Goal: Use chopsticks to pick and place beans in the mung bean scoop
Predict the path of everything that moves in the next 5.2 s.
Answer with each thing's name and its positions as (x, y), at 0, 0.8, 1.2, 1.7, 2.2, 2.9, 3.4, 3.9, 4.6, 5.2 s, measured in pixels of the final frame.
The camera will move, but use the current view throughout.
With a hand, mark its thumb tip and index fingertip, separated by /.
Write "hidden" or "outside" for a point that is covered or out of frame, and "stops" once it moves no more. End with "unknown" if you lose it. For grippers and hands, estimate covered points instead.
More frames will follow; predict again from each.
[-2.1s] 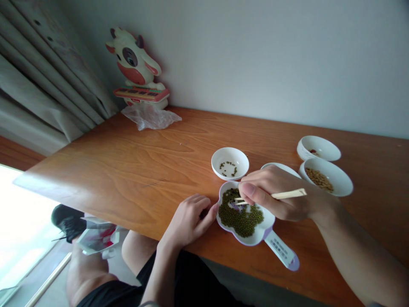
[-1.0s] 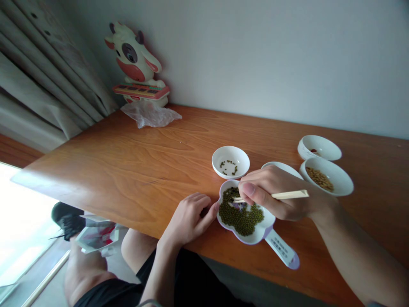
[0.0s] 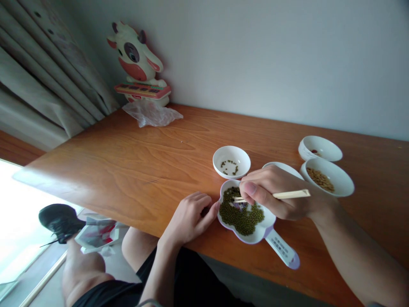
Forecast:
pair of wooden chopsticks: (275, 196) (275, 197) (275, 196) (274, 196) (312, 185) (365, 165) (287, 188) (269, 187) (266, 186) (271, 184)
right hand: (242, 187)/(256, 206) (243, 191)/(261, 205) (242, 189)/(257, 205) (241, 188)/(256, 205) (272, 173)/(277, 195) (314, 147)/(315, 176) (250, 179)/(265, 200) (238, 182)/(259, 197) (238, 178)/(254, 198) (243, 176)/(273, 196)

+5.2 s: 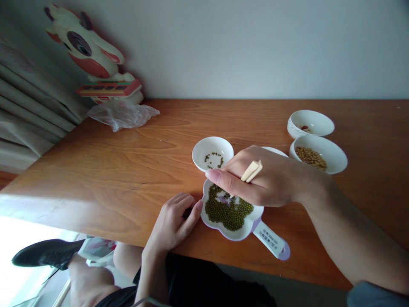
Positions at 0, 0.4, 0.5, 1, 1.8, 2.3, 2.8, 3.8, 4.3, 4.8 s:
right hand: (207, 175)/(251, 190) (205, 178)/(239, 194) (206, 177)/(239, 194) (212, 171)/(248, 185) (212, 170)/(253, 188) stops

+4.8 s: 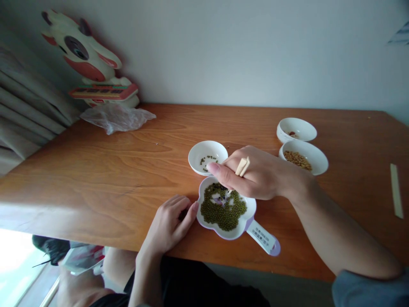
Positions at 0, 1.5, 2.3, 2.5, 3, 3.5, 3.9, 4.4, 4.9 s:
pair of wooden chopsticks: (239, 173) (249, 179) (243, 183) (243, 184) (243, 182) (255, 180) (241, 189) stops
right hand: (207, 170)/(243, 188) (213, 183)/(241, 192) (209, 186)/(237, 193) (211, 186)/(236, 192) (210, 183)/(236, 193) (216, 177)/(246, 192) (207, 190)/(237, 195) stops

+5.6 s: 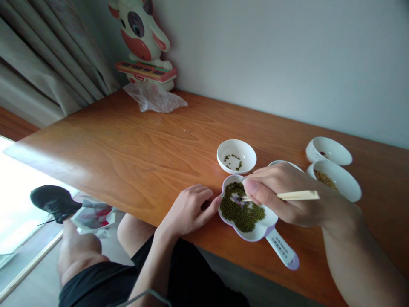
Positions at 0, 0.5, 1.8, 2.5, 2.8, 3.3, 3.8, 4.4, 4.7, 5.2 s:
pair of wooden chopsticks: (281, 197) (281, 196) outside (285, 184) (283, 183) (290, 183) (288, 189) (281, 190) stops
right hand: (244, 188)/(267, 202) (244, 187)/(267, 201) (381, 128)/(359, 174) (253, 174)/(275, 199) (251, 174)/(272, 195) (257, 172)/(278, 189) (253, 177)/(270, 197) (249, 181)/(262, 199) (247, 181)/(264, 199) (245, 180)/(260, 199)

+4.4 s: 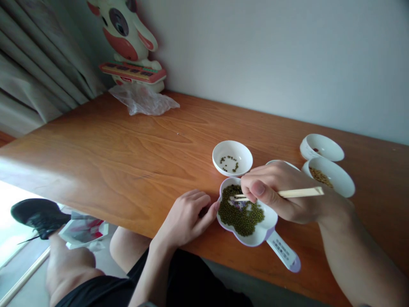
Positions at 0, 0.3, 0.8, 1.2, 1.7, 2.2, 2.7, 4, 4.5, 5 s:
pair of wooden chopsticks: (280, 194) (281, 195) (280, 196) (277, 198) (278, 199) (293, 195) outside (283, 186) stops
right hand: (247, 187)/(261, 203) (245, 187)/(263, 203) (243, 186)/(259, 204) (240, 188)/(260, 202) (240, 189)/(263, 205) (256, 182)/(267, 202) (373, 144)/(337, 187) (251, 177)/(263, 194) stops

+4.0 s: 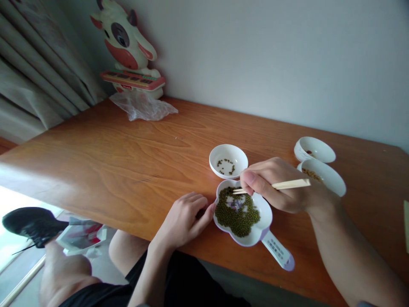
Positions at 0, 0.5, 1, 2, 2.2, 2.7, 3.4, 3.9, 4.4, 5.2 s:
pair of wooden chopsticks: (273, 187) (272, 187) (272, 188) (364, 166) (374, 165) (276, 185) (270, 184) (269, 185) stops
right hand: (243, 178)/(256, 195) (242, 178)/(255, 194) (241, 180)/(255, 196) (351, 140)/(330, 174) (351, 136)/(328, 173) (245, 175)/(260, 194) (241, 177)/(253, 194) stops

